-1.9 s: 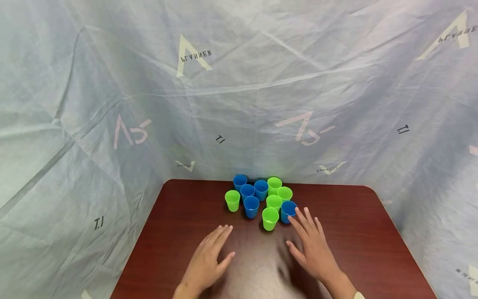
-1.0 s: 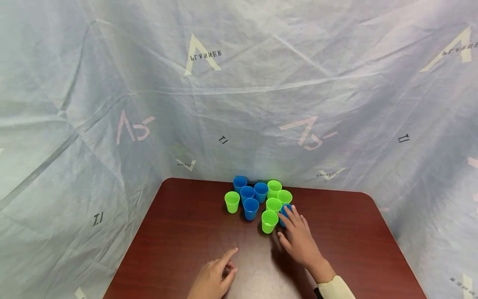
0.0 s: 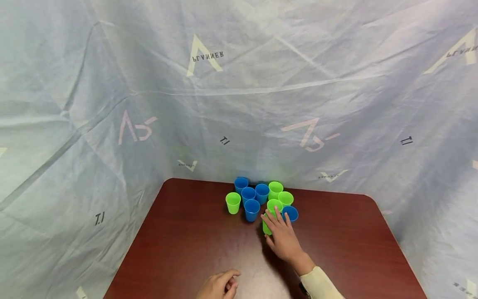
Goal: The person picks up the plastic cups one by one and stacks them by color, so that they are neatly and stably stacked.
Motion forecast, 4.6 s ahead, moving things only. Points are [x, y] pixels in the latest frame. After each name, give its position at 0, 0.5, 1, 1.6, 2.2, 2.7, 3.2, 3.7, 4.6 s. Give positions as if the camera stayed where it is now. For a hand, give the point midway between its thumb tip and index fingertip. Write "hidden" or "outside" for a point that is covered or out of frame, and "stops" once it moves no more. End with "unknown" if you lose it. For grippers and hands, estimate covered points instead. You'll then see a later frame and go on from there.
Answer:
green plastic cup: [267, 226] [267, 226] [267, 230] [269, 233] [264, 243] [257, 252] [253, 259] [250, 264] [246, 270]
left hand: [239, 281] [239, 282] [241, 283] [244, 283] [248, 279] [247, 268] [249, 265] [249, 266] [244, 269]
right hand: [264, 227] [267, 226] [268, 228] [269, 232] [261, 237] [253, 247] [246, 257] [242, 265] [237, 273]

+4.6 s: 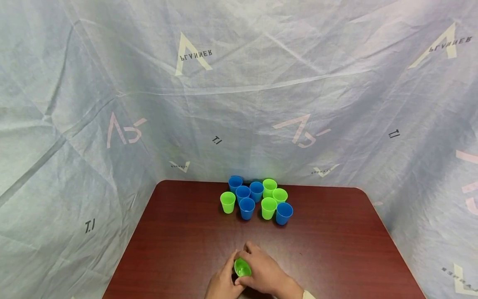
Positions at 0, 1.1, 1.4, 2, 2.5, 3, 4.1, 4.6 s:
right hand: [235, 272] [242, 253] [245, 247] [249, 241] [252, 235] [253, 230] [259, 214] [261, 211]

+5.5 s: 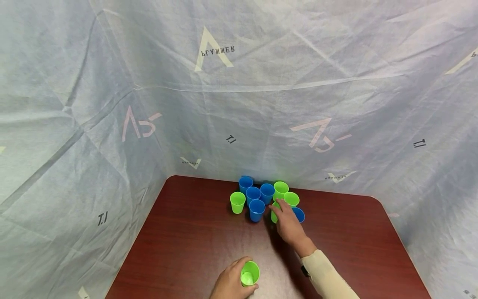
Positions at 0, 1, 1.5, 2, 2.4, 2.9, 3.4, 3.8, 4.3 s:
green plastic cup: [275, 213] [273, 219] [272, 222] [267, 233] [264, 241] [260, 249] [257, 259] [256, 262] [254, 265]
right hand: [275, 212] [272, 217] [271, 217] [267, 221] [265, 226] [262, 233] [258, 241] [256, 247] [252, 252]

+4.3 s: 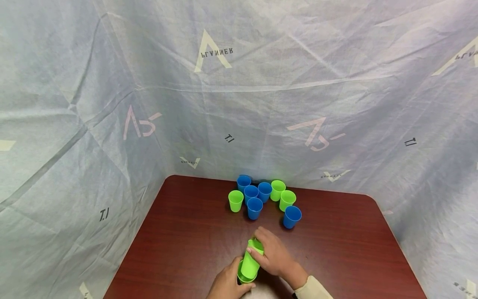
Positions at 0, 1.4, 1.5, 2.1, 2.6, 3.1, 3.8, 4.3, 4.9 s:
green plastic cup: [252, 259] [247, 267] stops
right hand: [250, 248] [239, 272] [239, 273] [239, 274] [243, 263] [246, 255] [255, 231] [264, 216] [277, 204]

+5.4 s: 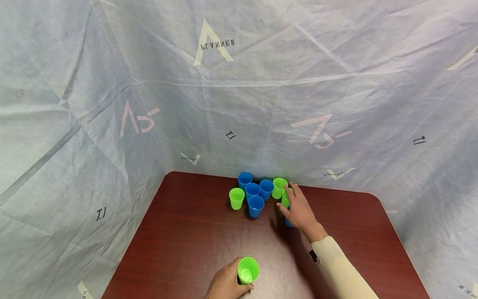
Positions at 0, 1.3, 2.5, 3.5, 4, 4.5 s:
green plastic cup: [285, 199] [285, 199] [284, 199] [281, 212] [281, 222] [275, 231]
right hand: [282, 195] [287, 193] [283, 198] [282, 206] [280, 209] [274, 218]

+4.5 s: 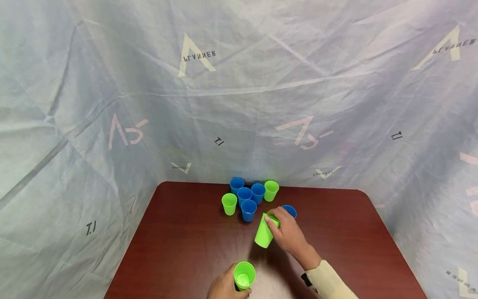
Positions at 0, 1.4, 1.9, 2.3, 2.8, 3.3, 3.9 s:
green plastic cup: [265, 231] [249, 256] [247, 262] [247, 262] [243, 269] [243, 273] [243, 273]
right hand: [266, 219] [249, 241] [243, 247] [239, 257] [235, 274] [234, 278] [237, 278]

